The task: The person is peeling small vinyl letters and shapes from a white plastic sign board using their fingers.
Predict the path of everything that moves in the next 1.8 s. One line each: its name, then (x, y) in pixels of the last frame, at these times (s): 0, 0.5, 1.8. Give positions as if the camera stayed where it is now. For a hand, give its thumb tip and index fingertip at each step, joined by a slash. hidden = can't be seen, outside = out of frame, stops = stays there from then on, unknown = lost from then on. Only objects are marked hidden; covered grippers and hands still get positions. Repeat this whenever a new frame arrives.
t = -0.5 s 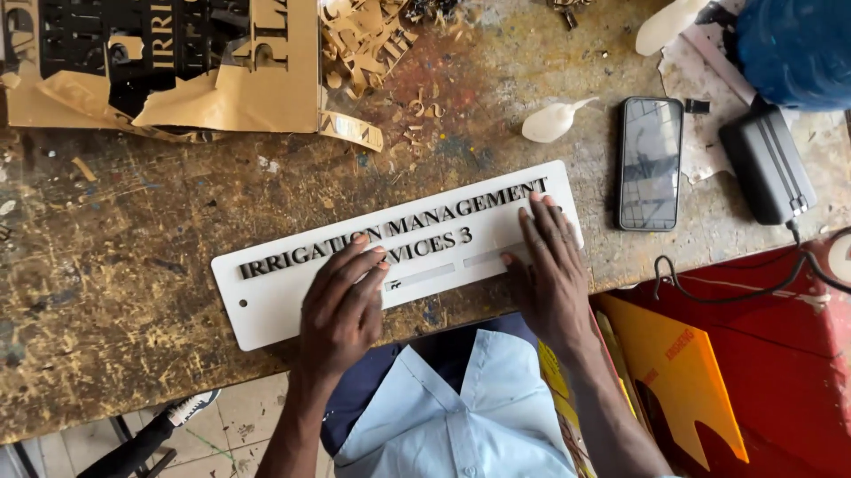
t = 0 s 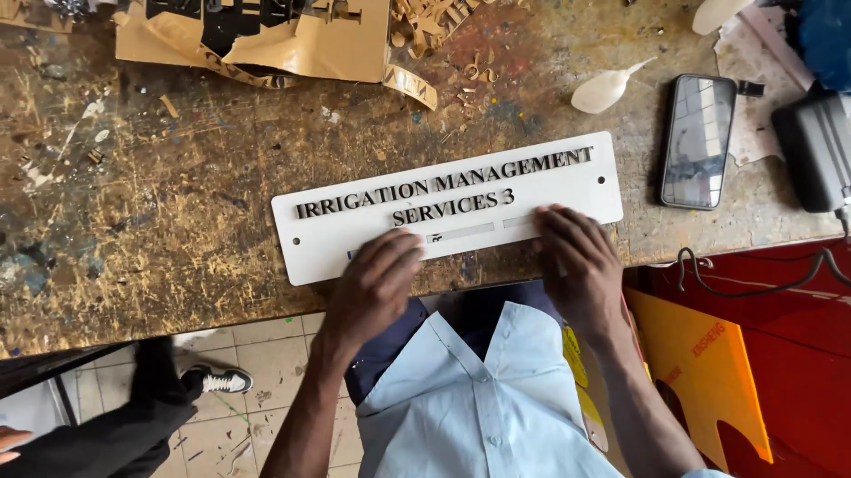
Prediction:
left hand: (414, 265)/(424, 256) (404, 179)/(396, 135) (329, 245)/(334, 231)
right hand: (536, 240)/(531, 225) (457, 243)/(412, 220) (356, 255)/(355, 252)

